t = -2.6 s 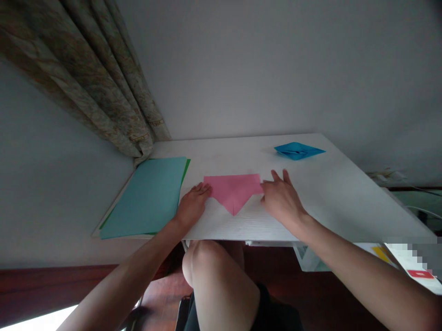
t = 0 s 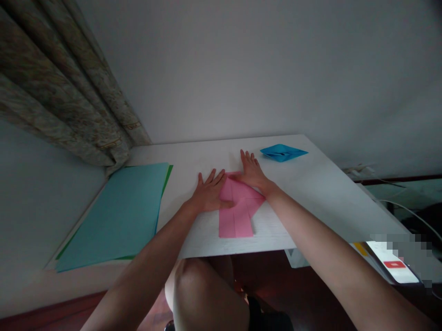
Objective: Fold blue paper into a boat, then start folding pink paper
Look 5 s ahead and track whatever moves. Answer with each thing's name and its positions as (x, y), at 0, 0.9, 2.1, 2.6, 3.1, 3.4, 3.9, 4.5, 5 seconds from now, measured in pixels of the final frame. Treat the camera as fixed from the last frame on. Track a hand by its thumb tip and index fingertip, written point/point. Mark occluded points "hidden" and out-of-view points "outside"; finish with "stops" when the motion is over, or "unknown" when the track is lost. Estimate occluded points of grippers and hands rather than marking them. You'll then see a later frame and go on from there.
left hand: (235, 202)/(228, 175) (227, 191)/(231, 179) (232, 197)/(231, 178) (229, 197)/(227, 175) stops
right hand: (229, 176)/(241, 150) (229, 197)/(243, 163) (234, 233)/(244, 181) (230, 203)/(245, 164) (228, 175)/(249, 151) (229, 170)/(251, 151) (229, 173)/(250, 152) (230, 195)/(245, 163) (233, 210)/(246, 170)

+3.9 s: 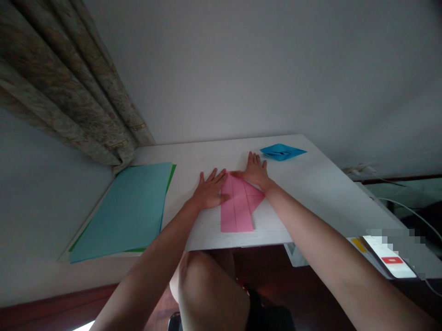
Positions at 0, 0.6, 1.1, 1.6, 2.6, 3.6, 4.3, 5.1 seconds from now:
pink folded paper: (238, 200) (237, 201) (236, 200) (236, 200) (225, 179) (215, 174) (225, 185) (222, 190)
left hand: (230, 195)/(229, 174) (231, 195)/(229, 174) (230, 195)/(229, 174) (230, 195)/(229, 174) (219, 180)/(220, 175) (205, 174)/(207, 164) (208, 179)/(206, 173) (201, 182)/(204, 183)
right hand: (230, 172)/(251, 152) (231, 193)/(246, 161) (234, 206)/(246, 169) (236, 225)/(247, 178) (231, 171)/(236, 174) (225, 177)/(225, 169) (240, 176)/(240, 172) (238, 178)/(230, 176)

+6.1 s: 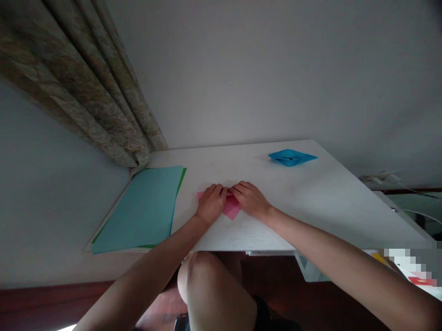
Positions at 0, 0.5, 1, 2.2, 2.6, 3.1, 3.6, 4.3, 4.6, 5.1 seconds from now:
left hand: (224, 194)/(226, 193) (231, 204)/(230, 197) (231, 205)/(232, 200) (206, 197)/(213, 196) (199, 199)/(209, 197) (231, 208)/(232, 194) (230, 208)/(233, 196) (214, 207)/(218, 198) (208, 209)/(216, 202) (231, 216)/(231, 198)
right hand: (232, 195)/(229, 193) (239, 197)/(229, 195) (240, 201)/(229, 197) (241, 196)/(229, 195) (242, 196)/(229, 195) (249, 197)/(235, 195) (261, 187)/(247, 182) (240, 207)/(228, 197) (242, 205)/(227, 198) (237, 209)/(226, 195)

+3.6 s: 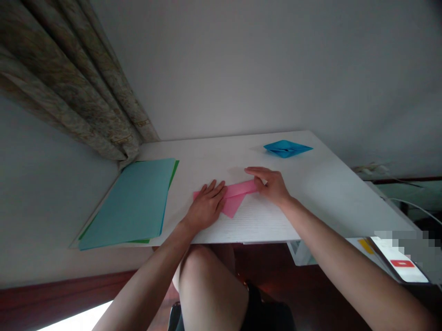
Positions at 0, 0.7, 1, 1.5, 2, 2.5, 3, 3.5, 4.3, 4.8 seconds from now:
pink folded paper: (232, 197) (223, 199) (223, 199) (226, 198) (226, 193) (220, 185) (225, 193) (226, 197) (228, 193) (229, 194)
left hand: (224, 200)/(227, 188) (207, 199)/(211, 190) (201, 202)/(209, 195) (225, 208)/(225, 190) (215, 200)/(211, 182) (215, 205)/(217, 207) (221, 210)/(219, 184) (221, 212)/(217, 185) (223, 215)/(220, 190) (222, 214)/(219, 190)
right hand: (255, 179)/(242, 173) (234, 199)/(222, 190) (236, 197)/(221, 190) (231, 201)/(220, 187) (237, 196)/(237, 180) (225, 190)/(220, 186) (221, 205)/(220, 173) (216, 189)/(229, 157) (215, 165)/(235, 144) (216, 170)/(236, 146)

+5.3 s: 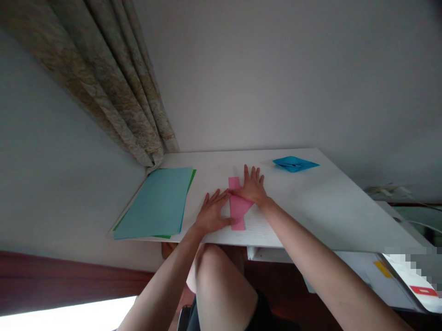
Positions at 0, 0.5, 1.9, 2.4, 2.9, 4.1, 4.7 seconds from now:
left hand: (235, 221)/(230, 193) (232, 215)/(233, 198) (236, 203)/(233, 186) (234, 205)/(235, 194) (233, 202)/(236, 188) (235, 181)/(235, 179) (233, 180)/(234, 177)
right hand: (228, 190)/(247, 165) (229, 205)/(248, 176) (258, 257)/(254, 230) (236, 243)/(236, 222) (226, 228)/(232, 212) (230, 224)/(231, 210) (226, 226)/(231, 211)

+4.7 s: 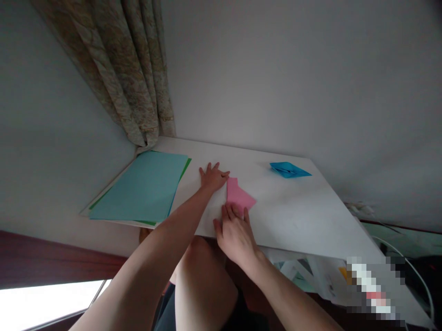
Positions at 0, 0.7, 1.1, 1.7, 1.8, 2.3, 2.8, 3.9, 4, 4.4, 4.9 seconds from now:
pink folded paper: (238, 199) (241, 196) (237, 197) (236, 197) (237, 194) (234, 191) (236, 176) (234, 167) stops
left hand: (229, 175)/(229, 173) (229, 173)/(228, 172) (229, 173)/(228, 171) (225, 171)/(226, 169) (224, 169)/(226, 168) (216, 166)/(221, 163) (230, 162)/(231, 165) (234, 170)/(234, 161) (233, 169)/(232, 159) (227, 160)/(225, 161) (227, 161)/(225, 162)
right hand: (216, 220)/(223, 206) (219, 195)/(224, 182) (216, 221)/(222, 203) (239, 228)/(230, 229) (243, 207)/(237, 206) (234, 174)/(240, 175) (247, 163)/(246, 172) (232, 168)/(230, 162) (235, 166)/(231, 163) (241, 163)/(238, 169) (242, 162)/(239, 170)

